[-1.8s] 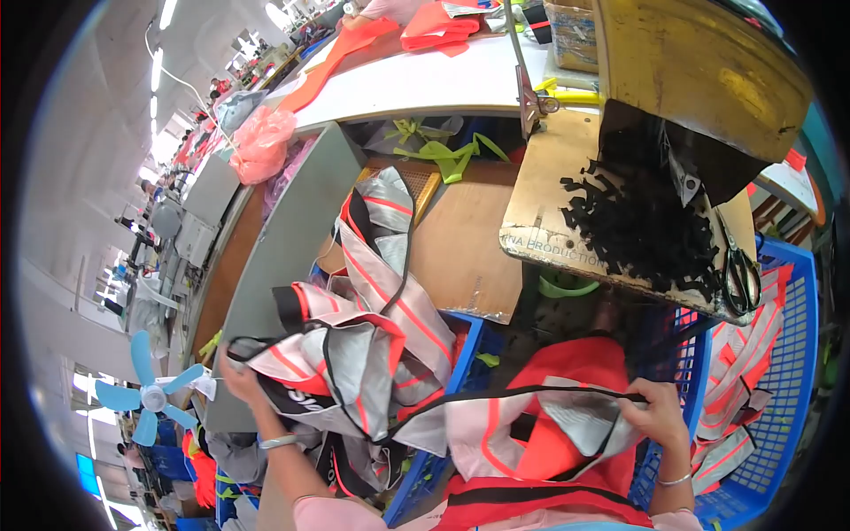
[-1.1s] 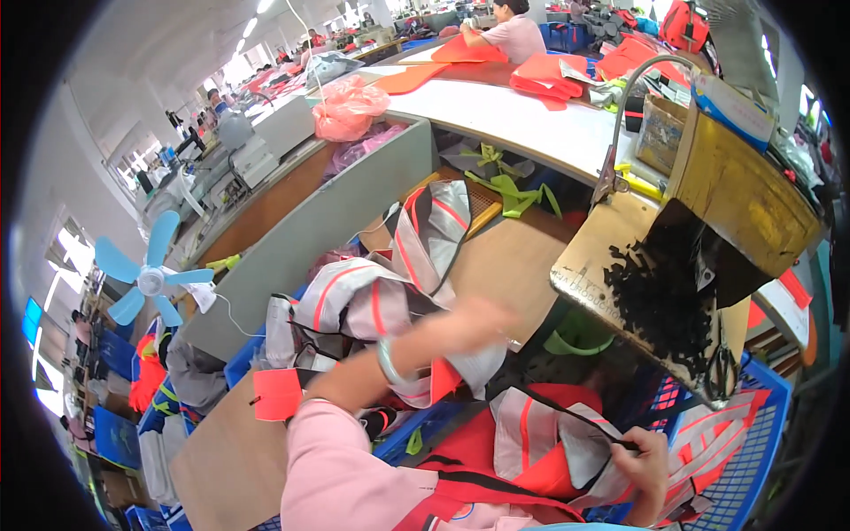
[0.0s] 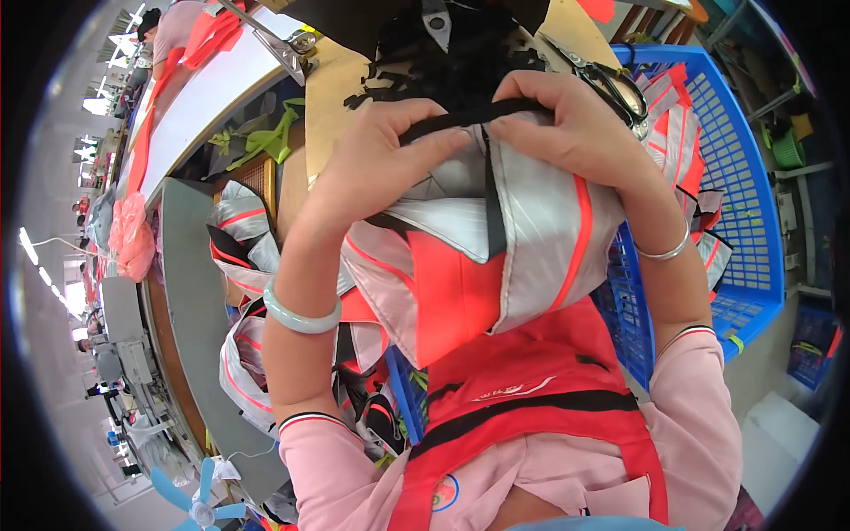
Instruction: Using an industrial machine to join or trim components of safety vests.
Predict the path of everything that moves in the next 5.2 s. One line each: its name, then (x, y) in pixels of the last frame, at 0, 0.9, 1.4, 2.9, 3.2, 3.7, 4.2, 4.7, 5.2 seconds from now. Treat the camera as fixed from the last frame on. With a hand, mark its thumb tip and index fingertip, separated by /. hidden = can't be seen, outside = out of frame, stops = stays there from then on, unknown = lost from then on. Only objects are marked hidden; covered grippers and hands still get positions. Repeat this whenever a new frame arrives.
silver and orange vest panel: (551, 239) (532, 185) (534, 171) hidden hidden hidden hidden hidden hidden
silver and orange vest panel: (425, 272) (402, 232) (405, 222) (551, 267) (545, 227) (547, 216) (601, 268) (628, 261) hidden
silver and orange vest panel: hidden hidden hidden (396, 247) (393, 210) (393, 198) (409, 250) (448, 267) (550, 297)
left hand: (461, 143)/(452, 141) (432, 86)/(427, 81) (417, 72)/(414, 68) (422, 138)/(419, 132) (417, 95)/(419, 90) (411, 79)/(413, 73) (370, 156)/(369, 143) (549, 207)/(537, 199) (443, 262)/(445, 242)
right hand: (502, 132)/(507, 116) (471, 73)/(471, 69) (499, 31)/(493, 29) (500, 119)/(512, 109) (482, 81)/(496, 78) (473, 63)/(480, 59) (658, 140)/(651, 134) (493, 265)/(483, 247) (524, 259)/(533, 227)

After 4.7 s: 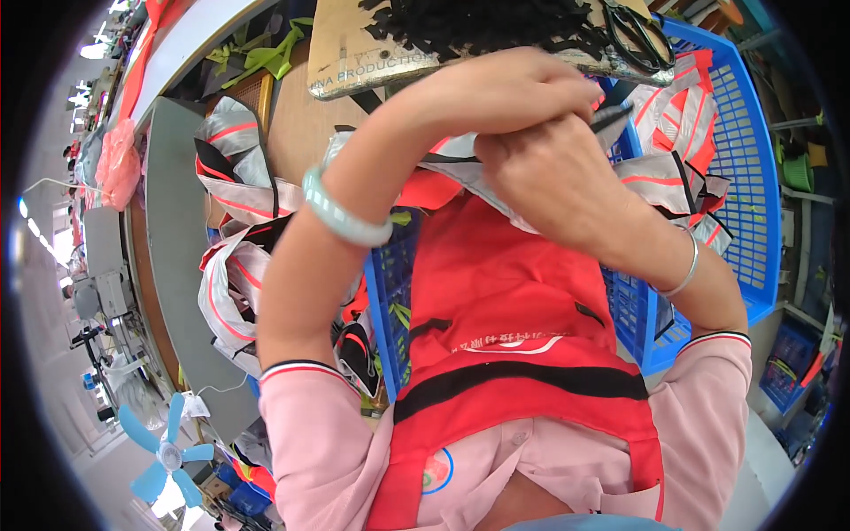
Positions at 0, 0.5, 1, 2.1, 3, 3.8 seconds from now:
silver and orange vest panel: (458, 173) (571, 210) (576, 136) (564, 110) (635, 143) hidden
silver and orange vest panel: hidden (472, 184) (420, 103) (409, 66) (484, 194) (598, 278)
left hand: (581, 111)/(566, 108) (463, 145)/(469, 120) (454, 18)/(436, 26) outside (546, 114)/(531, 141) (540, 203)/(531, 175)
right hand: (512, 168)/(503, 147) (558, 148)/(571, 114) (542, 25)/(547, 16) outside (490, 201)/(493, 184) (568, 195)/(574, 184)

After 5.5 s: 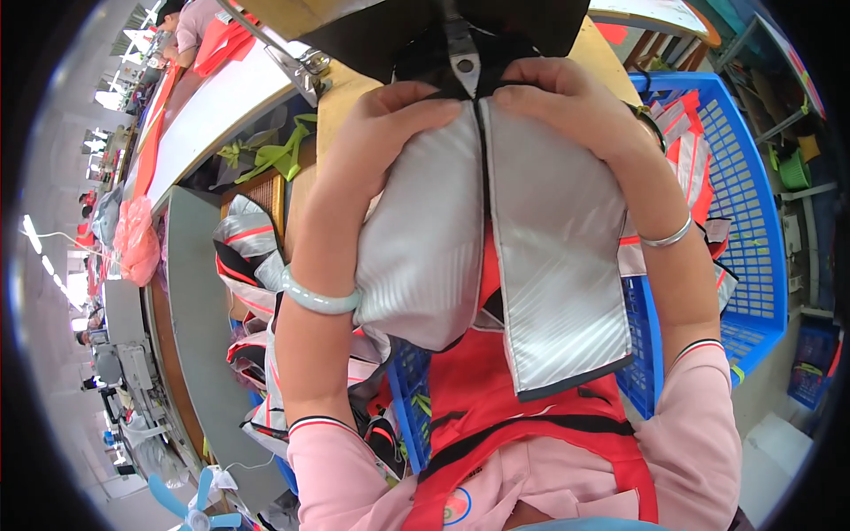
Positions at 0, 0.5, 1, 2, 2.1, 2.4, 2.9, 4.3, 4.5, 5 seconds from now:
silver and orange vest panel: (558, 246) (688, 322) (695, 321) (713, 318) (713, 318) (713, 318) hidden hidden hidden hidden
silver and orange vest panel: (422, 232) (469, 340) (494, 344) (505, 366) (506, 358) (493, 294) (473, 242) (464, 236) (459, 236) (564, 296)
silver and orange vest panel: hidden (310, 369) (310, 369) (380, 292) (382, 289) (405, 265) (392, 221) (391, 202) (393, 198) (447, 359)
left hand: (449, 109)/(442, 101) (494, 297)/(503, 284) (575, 325)/(568, 311) (479, 313)/(482, 290) (472, 301)/(474, 278) (458, 219)/(453, 207) (441, 145)/(432, 135) (436, 121)/(433, 111) (434, 119)/(433, 109) (561, 272)/(550, 254)
right hand: (499, 101)/(500, 102) (793, 288)/(795, 287) unknown

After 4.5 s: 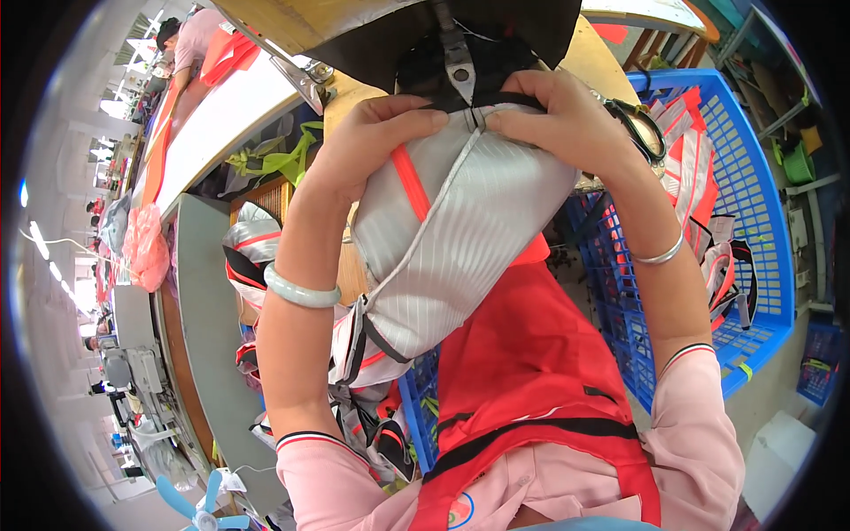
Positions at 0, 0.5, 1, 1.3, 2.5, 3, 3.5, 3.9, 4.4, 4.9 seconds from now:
silver and orange vest panel: (465, 232) (568, 288) hidden hidden hidden hidden hidden hidden hidden hidden
silver and orange vest panel: (401, 199) (456, 356) (518, 295) (504, 329) (530, 224) (518, 203) (521, 198) (516, 188) hidden hidden
silver and orange vest panel: hidden hidden hidden hidden (436, 314) (430, 301) (427, 298) (420, 286) (490, 268) (604, 359)
left hand: (437, 119)/(437, 110) (566, 266)/(555, 250) (549, 348)/(544, 292) (526, 348)/(533, 328) (451, 143)/(444, 164) (438, 114)/(440, 133) (434, 105)/(433, 124) (430, 100)/(434, 118) (446, 205)/(440, 212) (578, 255)/(581, 234)
right hand: (499, 122)/(507, 111) (507, 357)/(482, 328) (540, 323)/(556, 312) (552, 361)/(566, 336) (512, 163)/(519, 153) (495, 133)/(498, 131) (494, 123)/(498, 118) (491, 115)/(492, 111) (583, 285)/(587, 270) (561, 296)/(555, 284)

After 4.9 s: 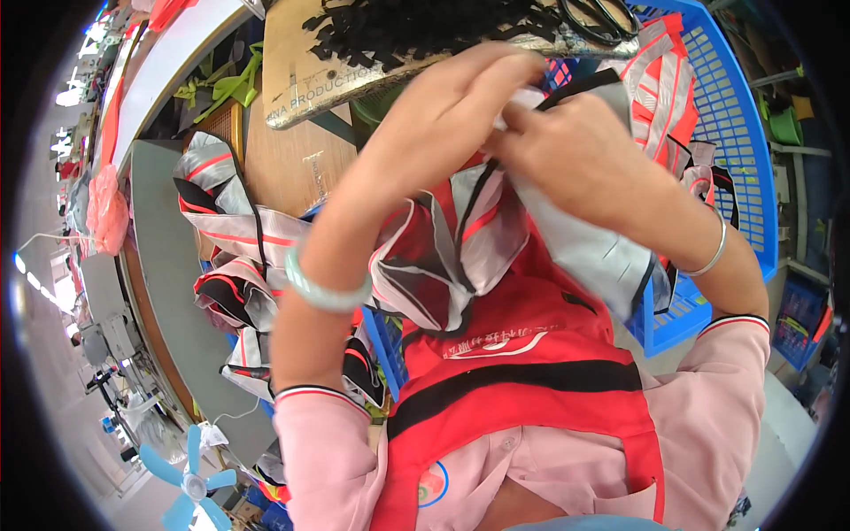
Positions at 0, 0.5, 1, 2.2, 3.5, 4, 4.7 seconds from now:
silver and orange vest panel: (578, 239) (586, 265) (544, 141) (548, 64) (662, 333) (662, 333) hidden
silver and orange vest panel: (445, 246) (433, 223) (362, 112) (352, 76) (497, 203) (577, 232) (580, 304)
silver and orange vest panel: hidden hidden hidden hidden hidden (319, 243) (377, 385)
left hand: (529, 87)/(535, 78) (402, 196)/(420, 177) (346, 33)/(348, 38) outside (541, 170)/(543, 159) (486, 249)/(466, 240) (447, 342)/(425, 295)
right hand: (518, 156)/(510, 143) (552, 163)/(558, 149) (470, 3)/(483, 11) outside (526, 194)/(536, 184) (504, 242)/(513, 227) (511, 308)/(494, 297)

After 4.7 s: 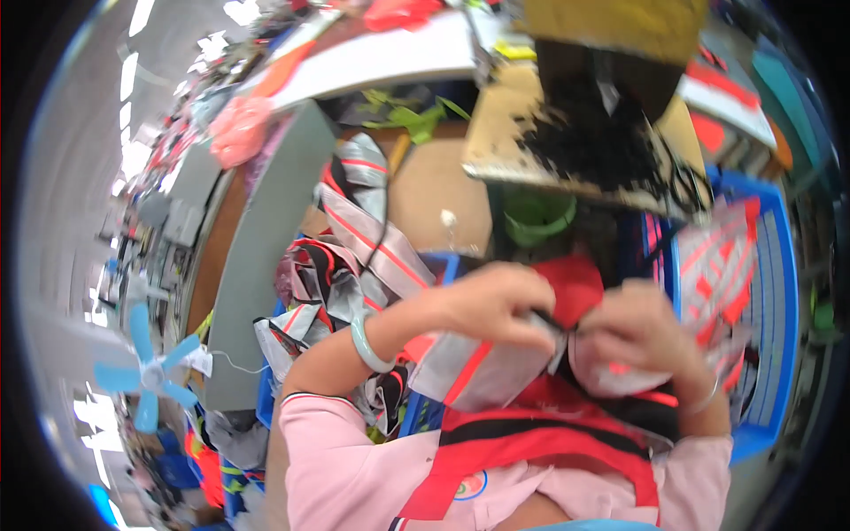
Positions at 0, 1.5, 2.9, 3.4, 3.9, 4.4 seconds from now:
silver and orange vest panel: (624, 378) (621, 294) hidden (729, 344) stops
silver and orange vest panel: (471, 369) (542, 192) (598, 253) (601, 296) (598, 290) (617, 231)
silver and orange vest panel: hidden hidden hidden hidden (481, 281) (529, 211)
left hand: (546, 351)/(542, 319) (583, 121)/(578, 126) (620, 199)/(613, 191) (598, 292)/(610, 262) (583, 232)/(590, 219) (586, 149)/(578, 144)
right hand: (596, 340)/(590, 328) (619, 134)/(618, 134) unknown

